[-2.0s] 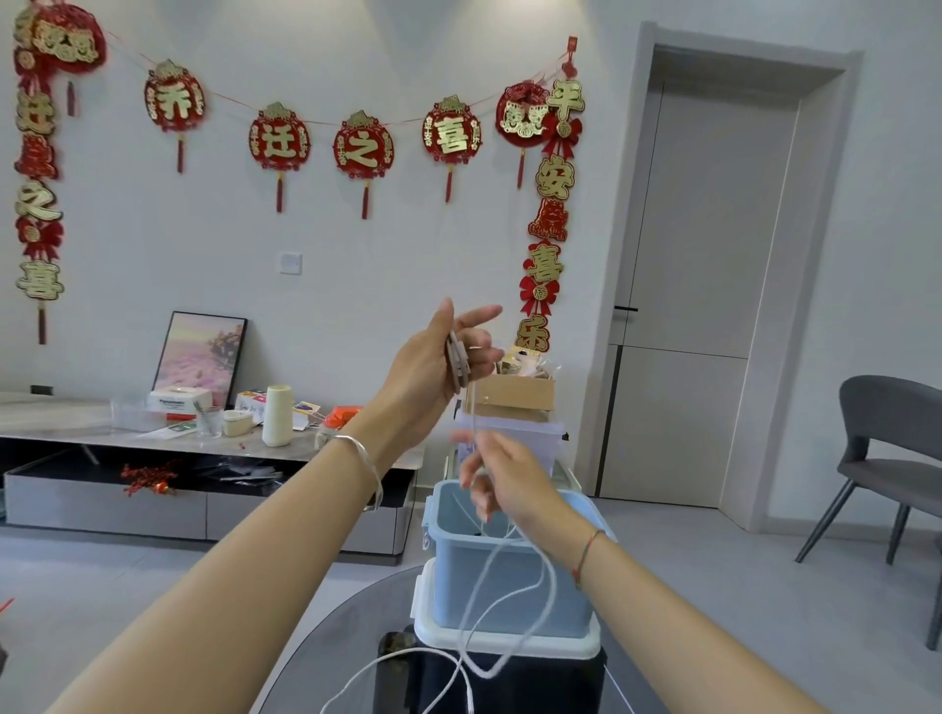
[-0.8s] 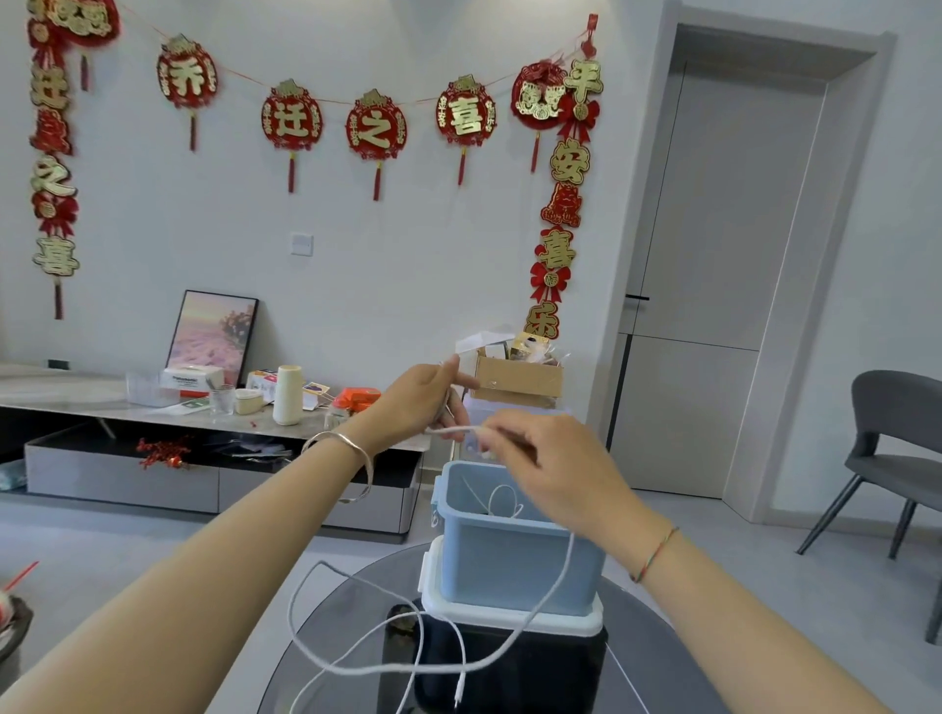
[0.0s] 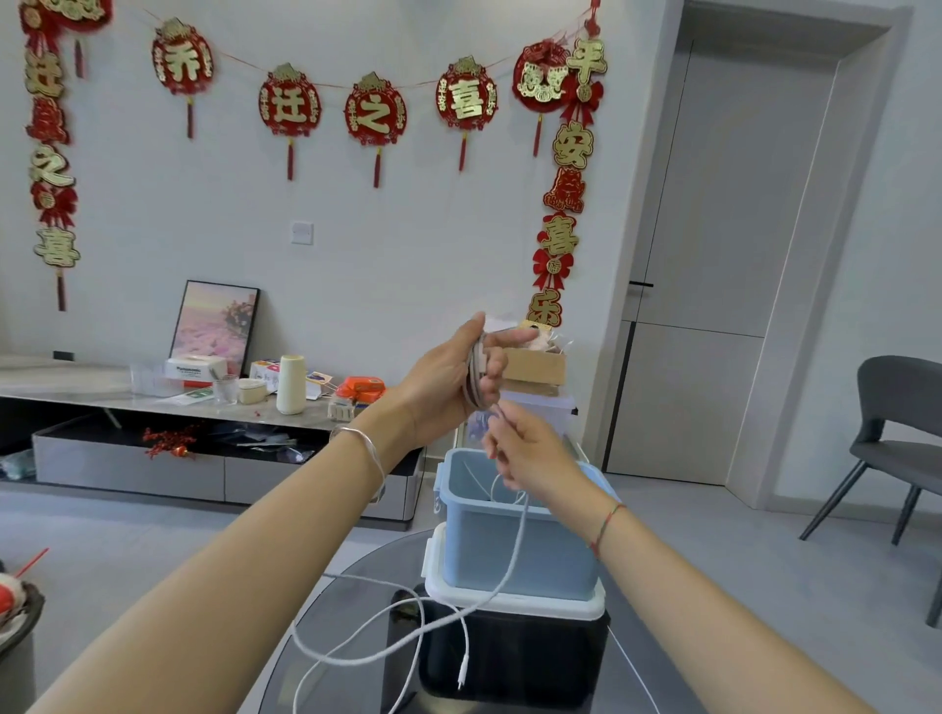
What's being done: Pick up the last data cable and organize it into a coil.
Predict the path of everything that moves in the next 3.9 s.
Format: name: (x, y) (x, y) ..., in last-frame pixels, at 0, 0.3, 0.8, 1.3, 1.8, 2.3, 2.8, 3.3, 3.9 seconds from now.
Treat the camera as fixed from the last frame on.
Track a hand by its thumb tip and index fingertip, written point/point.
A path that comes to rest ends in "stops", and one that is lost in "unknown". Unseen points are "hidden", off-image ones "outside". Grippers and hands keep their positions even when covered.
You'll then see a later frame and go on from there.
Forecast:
white data cable: (477, 377) (447, 380) (468, 412) (473, 379) (458, 387) (467, 428) (478, 415) (435, 369) (438, 400)
left hand: (485, 313)/(535, 336) (441, 308)/(480, 332) (486, 380)/(481, 439) (476, 324)/(480, 361) (453, 312)/(491, 327) (480, 388)/(475, 452) (496, 365)/(471, 401) (420, 300)/(472, 321) (466, 359)/(463, 437)
right hand: (492, 415)/(480, 426) (451, 468)/(431, 456) (480, 404)/(495, 405) (507, 388)/(488, 374) (447, 466)/(433, 446) (487, 421)/(483, 426) (518, 367)/(502, 395) (442, 453)/(417, 475) (474, 383)/(487, 382)

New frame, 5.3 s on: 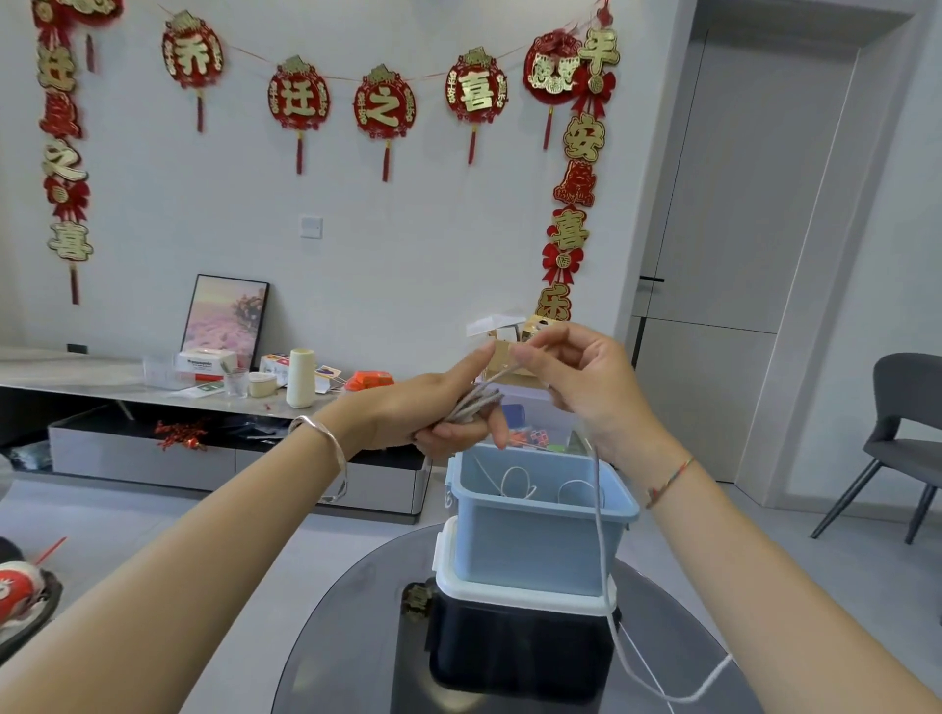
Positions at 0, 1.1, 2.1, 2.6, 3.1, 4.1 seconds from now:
white data cable: (474, 403) (448, 375) (506, 398) (495, 432) (524, 481) (547, 525)
left hand: (499, 345)/(504, 443) (474, 353)/(488, 383) (490, 348)/(529, 355) (469, 377)/(520, 383) (523, 430)/(568, 471) (539, 416)/(538, 518)
right hand: (513, 348)/(526, 351) (470, 448)/(457, 456) (536, 434)/(529, 418) (503, 475)/(498, 474) (517, 487)/(534, 449) (537, 475)/(550, 480)

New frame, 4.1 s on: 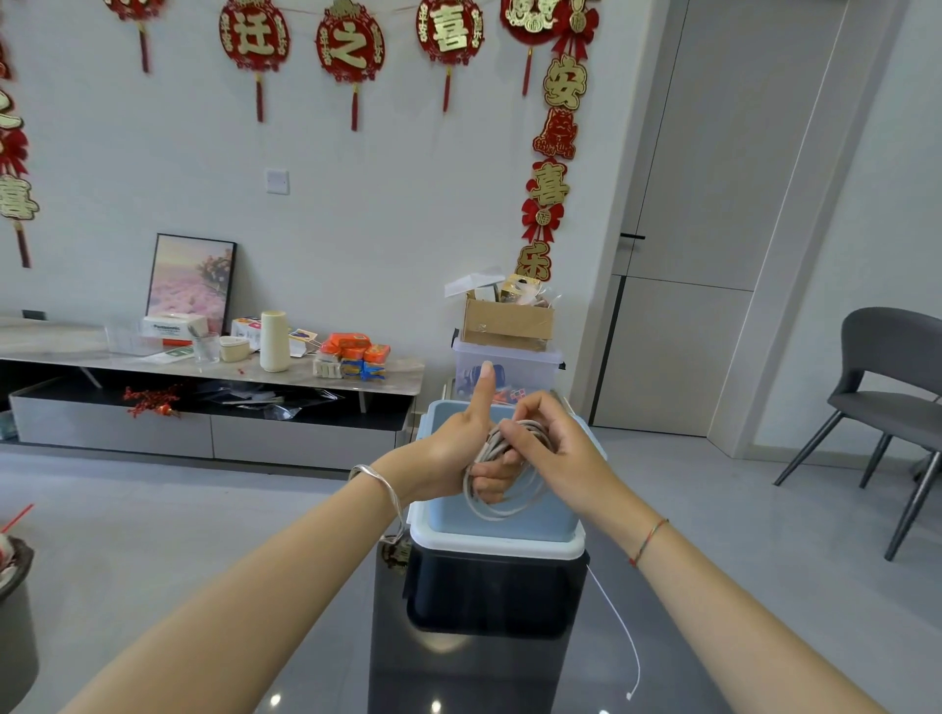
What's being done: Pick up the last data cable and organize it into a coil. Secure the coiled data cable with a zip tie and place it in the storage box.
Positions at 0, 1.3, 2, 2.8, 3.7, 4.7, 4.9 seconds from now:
white data cable: (505, 471) (525, 485) (564, 605) (580, 628) (509, 632) (498, 676) (502, 673)
white zip tie: (624, 630) (624, 630) (641, 639) (649, 643) (591, 578) (532, 575) (535, 574)
left hand: (498, 364)/(495, 464) (511, 400)/(526, 438) (553, 534)/(549, 566) (559, 569)/(556, 599) (496, 570)/(487, 600) (504, 605)/(500, 635) (506, 601)/(512, 619)
right hand: (496, 423)/(511, 428) (514, 432)/(513, 428) (564, 557)/(558, 554) outside (585, 575)/(580, 568) (528, 572)/(521, 564) (538, 556)/(532, 557)

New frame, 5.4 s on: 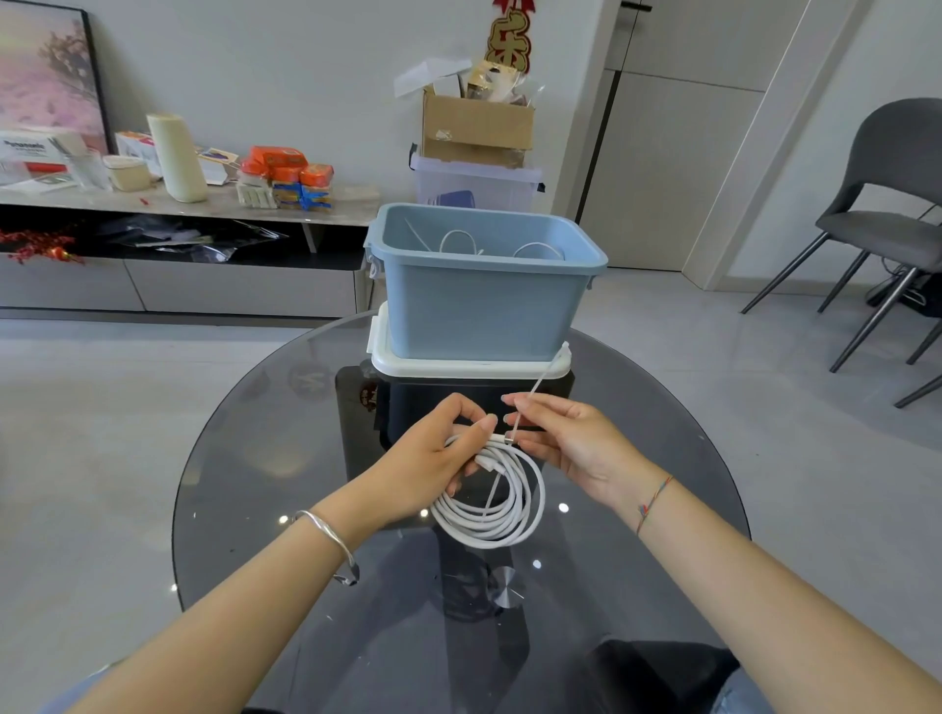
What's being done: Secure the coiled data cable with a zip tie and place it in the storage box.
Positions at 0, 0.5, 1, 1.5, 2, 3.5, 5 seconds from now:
white data cable: (490, 493) (484, 499) (471, 471) (464, 489) (462, 449) (473, 434) (482, 480)
white zip tie: (518, 421) (493, 438) (464, 410) (468, 412) (447, 394) (504, 387) (513, 398)
left hand: (495, 416)/(492, 430) (492, 426)/(482, 455) (462, 397)/(460, 439) (461, 403)/(452, 446) (439, 379)/(451, 403) (482, 362)/(478, 386) (500, 408)/(493, 427)
right hand: (514, 398)/(500, 396) (493, 417)/(492, 423) (485, 425)/(464, 420) (485, 491)/(467, 495) (469, 421)/(459, 422) (497, 368)/(493, 403) (515, 374)/(519, 380)

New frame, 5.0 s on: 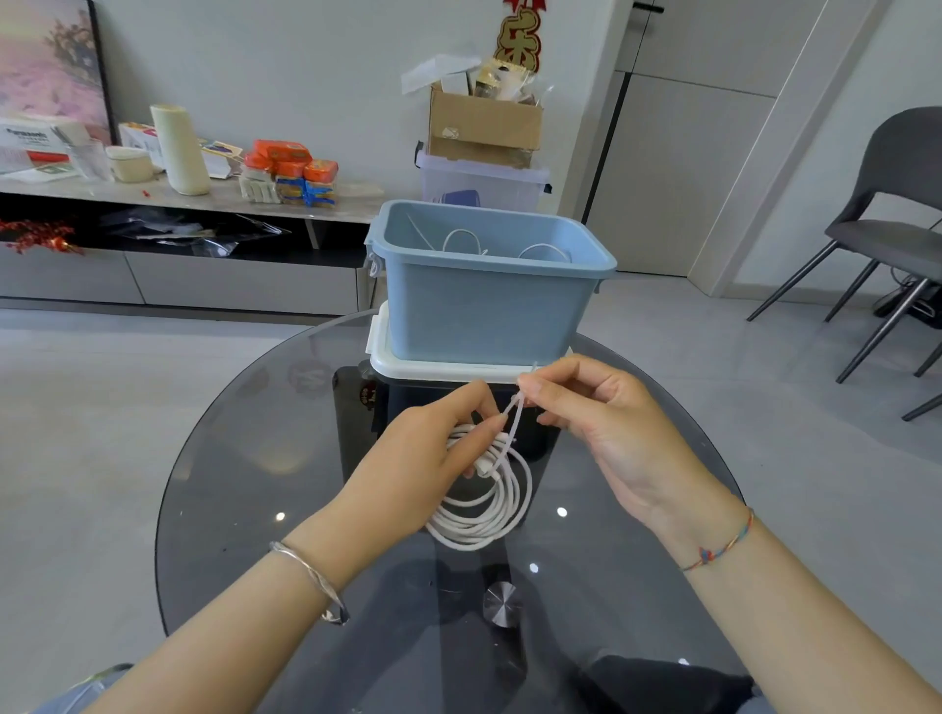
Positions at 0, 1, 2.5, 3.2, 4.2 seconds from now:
white zip tie: (517, 408) (514, 426) (472, 440) (483, 426) (502, 413)
left hand: (502, 417)/(494, 437) (481, 419)/(485, 458) (462, 418)/(467, 458) (471, 420)/(466, 465) (496, 430)/(487, 444)
right hand: (519, 382)/(523, 389) (524, 376)/(531, 395) (473, 421)/(470, 427) (489, 407)/(491, 420) (514, 382)/(511, 401)

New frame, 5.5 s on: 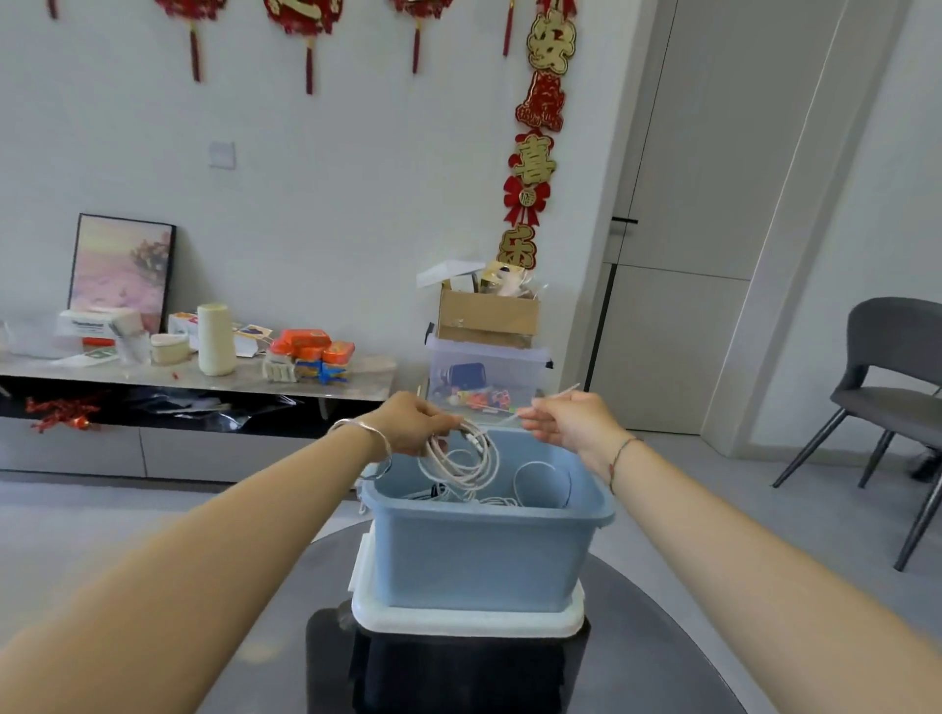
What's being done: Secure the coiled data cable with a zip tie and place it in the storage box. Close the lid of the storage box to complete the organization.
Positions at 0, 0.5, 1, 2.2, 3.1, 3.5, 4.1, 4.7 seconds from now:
white data cable: (461, 458) (457, 492) (382, 711) (382, 711) (382, 711) (382, 711) (382, 711) hidden
blue storage box: (484, 523) (484, 523) (486, 518) (490, 573) (479, 685) stops
white box lid with handle: (469, 612) (469, 612) (469, 612) (469, 612) (469, 612) (469, 612) (477, 549) (475, 534)
left hand: (462, 419)/(450, 440) (460, 459)/(450, 454) (427, 452)/(382, 408) (368, 541)/(344, 490) (358, 564)/(292, 530) (417, 473)/(376, 493) (436, 510)/(391, 508) (422, 493)/(403, 488)
right hand: (534, 403)/(534, 408) (509, 488)/(516, 499) (551, 469)/(572, 432) (615, 568)/(629, 514) (612, 594)/(634, 540) (540, 500)/(557, 501) (523, 526)/(550, 520) (524, 506)/(547, 488)

